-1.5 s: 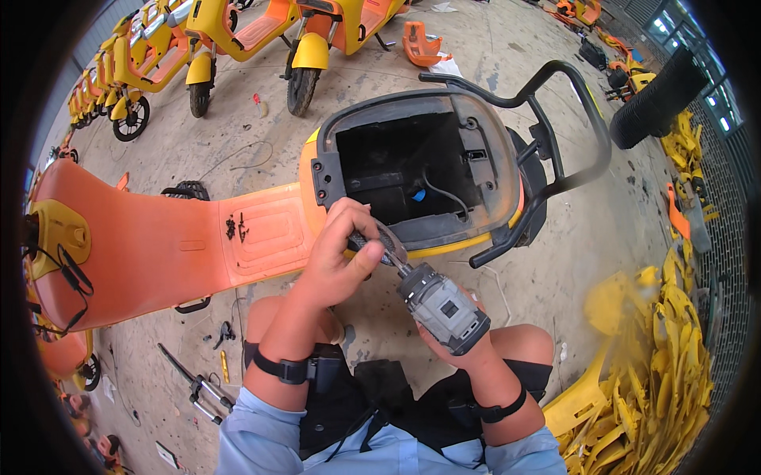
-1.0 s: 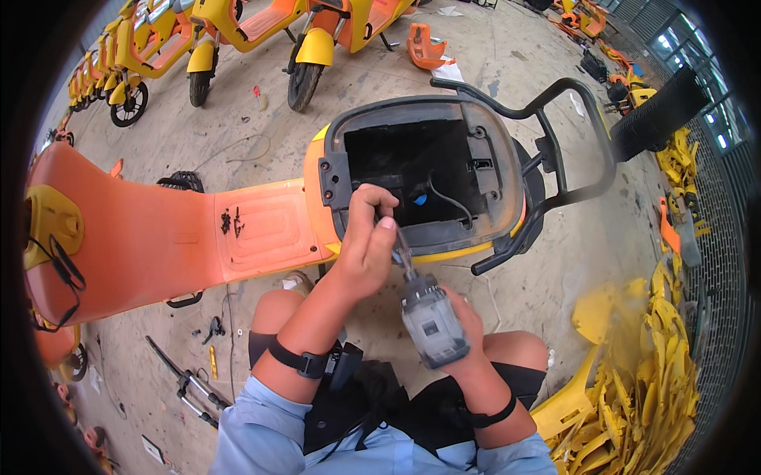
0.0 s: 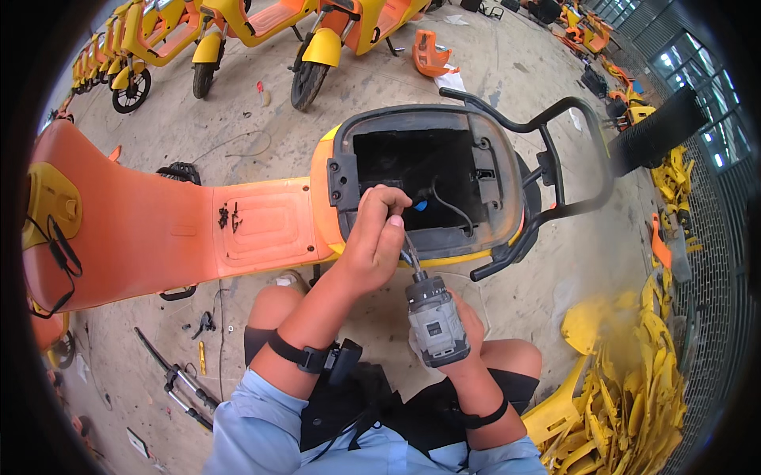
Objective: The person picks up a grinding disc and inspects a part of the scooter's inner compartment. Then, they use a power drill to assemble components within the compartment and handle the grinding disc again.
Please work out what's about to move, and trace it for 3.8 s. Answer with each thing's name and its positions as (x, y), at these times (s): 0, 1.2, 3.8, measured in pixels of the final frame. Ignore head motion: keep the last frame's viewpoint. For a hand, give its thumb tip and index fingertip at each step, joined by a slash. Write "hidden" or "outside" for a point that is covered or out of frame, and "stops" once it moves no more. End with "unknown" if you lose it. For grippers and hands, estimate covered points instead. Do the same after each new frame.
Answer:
gray cordless power drill: (435, 322) (439, 313) (403, 317)
dark round grinding disc: (402, 241) (334, 246) (349, 246)
left hand: (394, 223)/(403, 205) (307, 190)/(322, 197) (325, 190)/(342, 198)
right hand: (417, 325)/(438, 289) (414, 324)/(430, 293) (382, 336)/(415, 288)

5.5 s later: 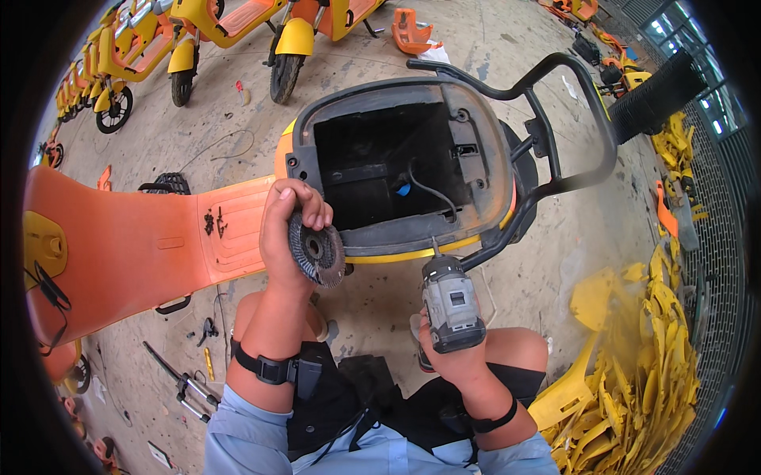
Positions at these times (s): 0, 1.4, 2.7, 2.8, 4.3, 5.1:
gray cordless power drill: (451, 305) (429, 310) (477, 309) (478, 309) (415, 325) (461, 301)
dark round grinding disc: hidden hidden (324, 248) (324, 247) (360, 284) (426, 264)
right hand: (419, 329)/(439, 294) (412, 322)/(445, 280) (441, 329)/(473, 289) (440, 330)/(472, 289) (390, 353)/(395, 303) (449, 340)/(424, 291)

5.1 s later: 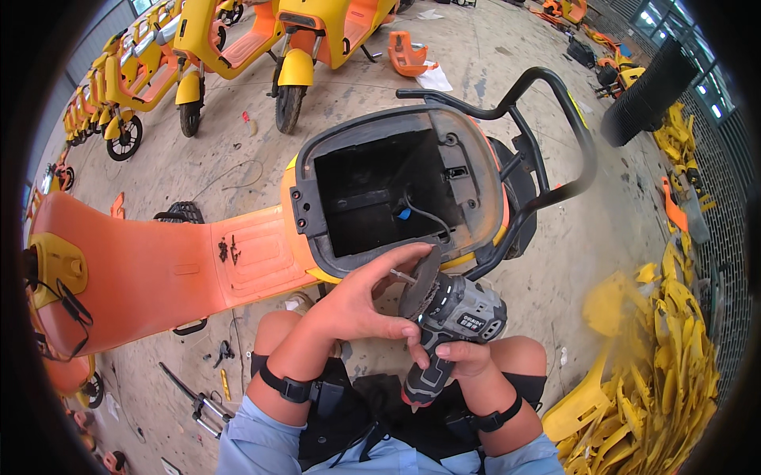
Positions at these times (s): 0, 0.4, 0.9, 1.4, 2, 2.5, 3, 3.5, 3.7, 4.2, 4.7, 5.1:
dark round grinding disc: (420, 283) (422, 289) (420, 288) (421, 287) (401, 260) (407, 261) (429, 265) (430, 271) (427, 272) (427, 276) stops
left hand: (416, 341)/(422, 245) (404, 343)/(425, 257) (408, 339)/(429, 257) (411, 338)/(422, 250) (402, 290)/(403, 223) (407, 295)/(380, 213) (410, 290)/(411, 255) (411, 299)/(418, 272) (408, 303)/(414, 276) (410, 307)/(415, 280) (403, 309)/(414, 284) (406, 312)/(413, 280)
right hand: (445, 353)/(422, 308) (436, 355)/(420, 304) (435, 355)/(421, 314) (435, 354)/(422, 312) (424, 353)/(430, 311) (428, 338)/(433, 303) (429, 335)/(435, 301) (431, 338)/(436, 302) (429, 344)/(438, 302) (429, 348)/(437, 303) (432, 345)/(436, 304) (432, 341)/(436, 305)

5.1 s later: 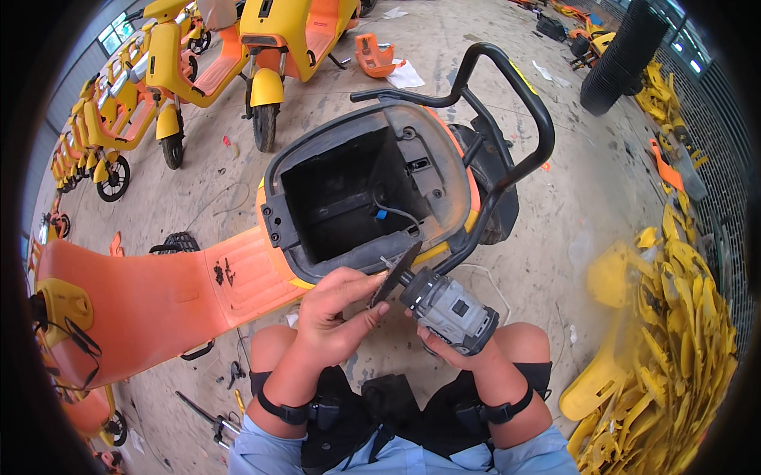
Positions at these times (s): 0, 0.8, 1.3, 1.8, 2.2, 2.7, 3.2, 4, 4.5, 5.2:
gray cordless power drill: (448, 312) (451, 313) (448, 323) (442, 327) (445, 327) (447, 321) (449, 318) (447, 312) stops
dark round grinding disc: (396, 274) (342, 256) (361, 336) (359, 335) (353, 338) (354, 329) (359, 322) (361, 316) stops
left hand: (384, 310)/(383, 278) (321, 266)/(318, 240) (403, 333)/(406, 305) (403, 340)/(400, 314) (397, 341)/(394, 318) (392, 336)/(389, 308) (396, 331)/(394, 301) (399, 316)/(395, 291) (396, 309)/(396, 288) (394, 306)/(393, 287)
right hand: (419, 336)/(419, 300) (434, 346)/(413, 303) (454, 358)/(404, 319) (457, 360)/(407, 332) (457, 360)/(404, 331) (455, 358)/(409, 322) (456, 356)/(412, 317) (453, 346)/(412, 313) stops

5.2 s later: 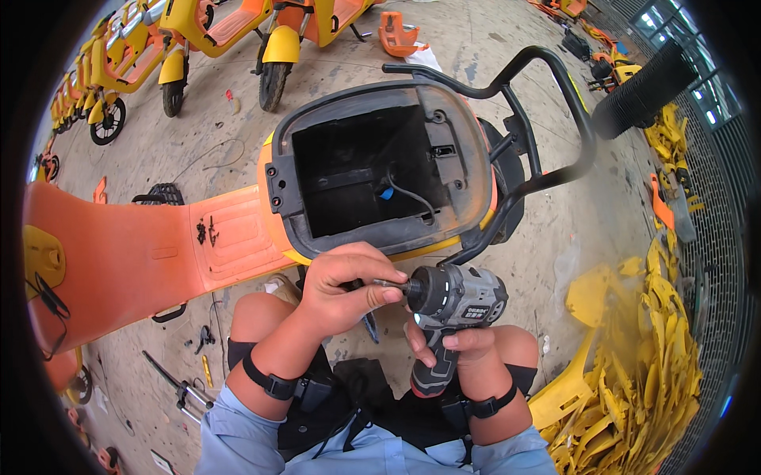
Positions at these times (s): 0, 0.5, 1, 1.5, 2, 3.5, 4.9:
gray cordless power drill: (453, 304) (463, 300) (510, 274) (505, 276) (514, 259) (522, 239) (519, 242)
dark round grinding disc: (363, 304) (359, 298) (369, 273) (381, 233) (422, 202) (438, 187) (441, 181)
left hand: (399, 297)/(403, 276) (388, 266)/(382, 273) (366, 247)/(370, 234) (365, 233)/(359, 210) (408, 182)/(403, 167) (446, 196)/(412, 163) (456, 193)/(425, 157)
right hand: (451, 341)/(412, 304) (460, 337)/(422, 292) (485, 287)/(488, 259) (476, 288)/(483, 258) (486, 272)/(492, 243) (497, 254)/(501, 226) (495, 257)/(495, 233)

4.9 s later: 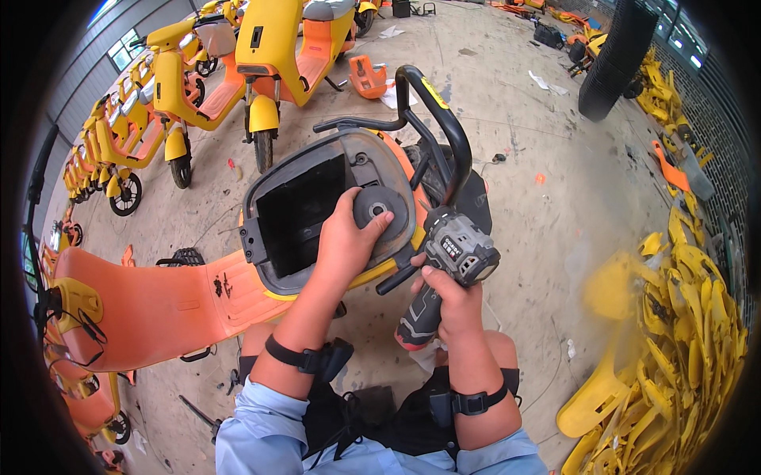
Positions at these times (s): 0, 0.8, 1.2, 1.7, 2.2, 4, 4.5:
dark round grinding disc: (379, 213) (375, 217) (378, 209) (375, 205) (372, 199) (372, 185) (375, 208)
left hand: (391, 221)/(364, 195) (386, 223)/(353, 200) (388, 216)/(354, 195) (384, 211)/(349, 188) (381, 202)/(346, 179) (379, 189)/(346, 171) (382, 209)/(347, 184)
right hand: (428, 271)/(430, 248) (439, 258)/(436, 242) (439, 257)/(435, 243) (436, 258)/(431, 247) stops

